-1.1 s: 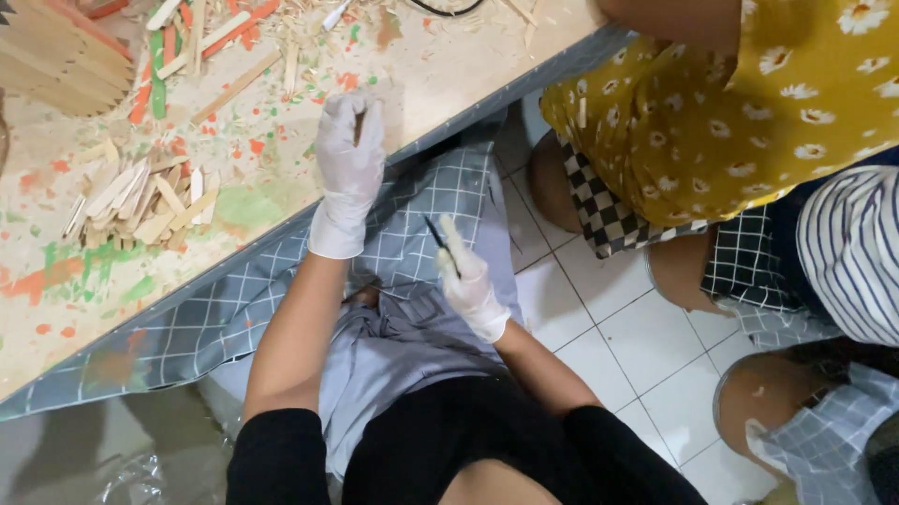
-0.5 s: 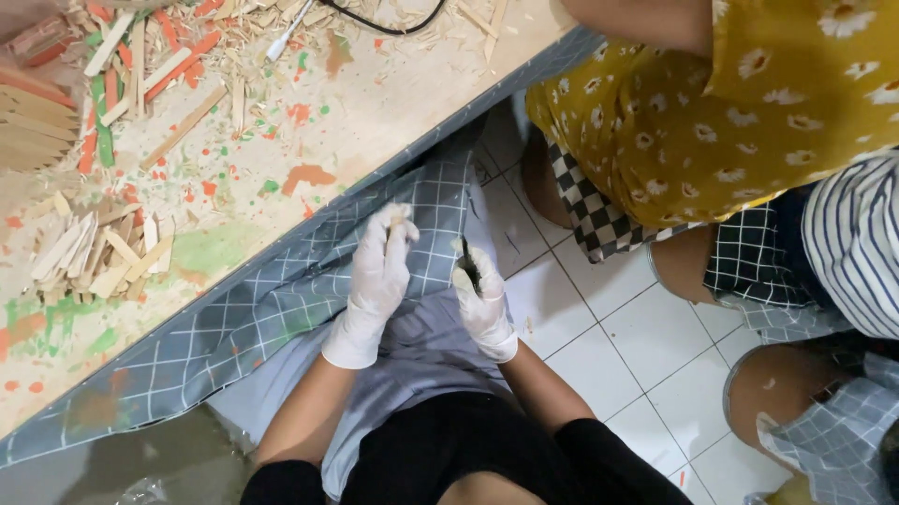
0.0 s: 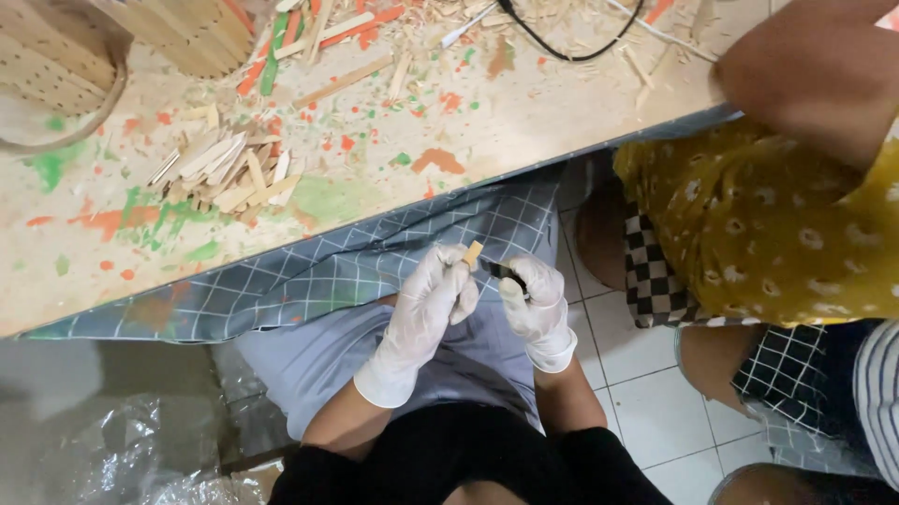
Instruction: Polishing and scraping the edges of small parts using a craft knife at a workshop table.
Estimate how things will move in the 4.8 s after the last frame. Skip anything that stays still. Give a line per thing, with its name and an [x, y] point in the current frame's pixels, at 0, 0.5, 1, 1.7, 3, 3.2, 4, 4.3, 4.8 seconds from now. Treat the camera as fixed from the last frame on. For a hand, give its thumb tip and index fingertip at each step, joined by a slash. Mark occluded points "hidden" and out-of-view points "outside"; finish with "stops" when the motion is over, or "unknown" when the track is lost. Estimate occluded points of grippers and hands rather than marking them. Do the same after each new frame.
black craft knife: [506, 274] [475, 278] [456, 243] [437, 279] [489, 242] [490, 238] [513, 231] [511, 234] [524, 189]
short flat wooden piece: [472, 254] [437, 263] [388, 269] [391, 272] hidden hidden hidden hidden hidden
long pale wooden craft stick: [324, 35] [324, 35] [324, 35] [324, 35] [324, 35] [324, 35] [334, 32] [280, 21] [470, 148]
left hand: [462, 264]/[470, 270] [426, 278]/[439, 287] [370, 272]/[402, 268] [386, 282]/[395, 284] [227, 156]/[229, 175] [248, 137]/[237, 155] [284, 49]/[295, 16] [220, 34]/[236, 19] [431, 154]/[433, 161]
right hand: [500, 282]/[497, 273] [467, 284]/[471, 288] [455, 248]/[451, 257] [425, 285]/[438, 282] [491, 252]/[474, 256] [494, 246]/[478, 253] [516, 238]/[495, 248] [516, 241]/[495, 245] [524, 210]/[522, 187]

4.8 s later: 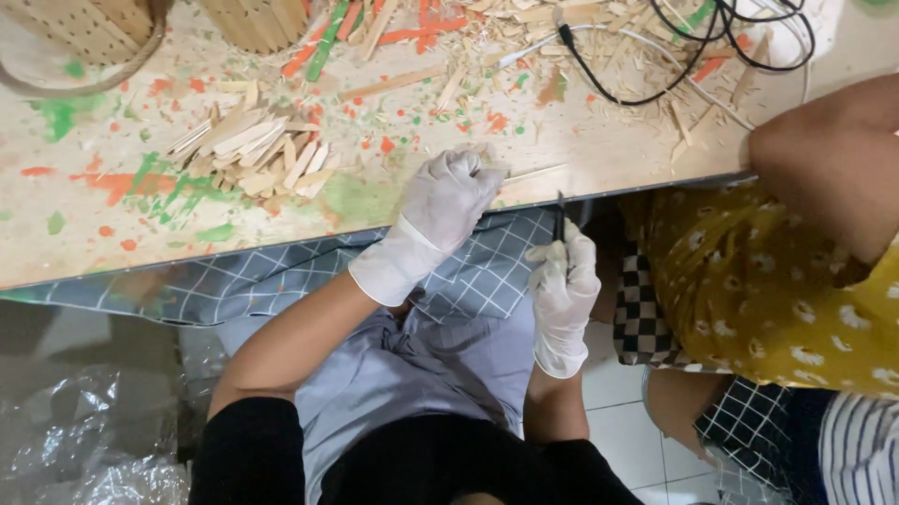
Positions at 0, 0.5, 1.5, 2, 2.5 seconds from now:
black craft knife: [559, 224] [536, 211] stops
left hand: [475, 175]/[475, 182] [493, 178]/[482, 192] [492, 192]/[480, 185] [487, 192]/[469, 199] [492, 186]/[487, 180]
right hand: [557, 245]/[557, 222] [536, 230]/[537, 212] [537, 231]/[537, 212] stops

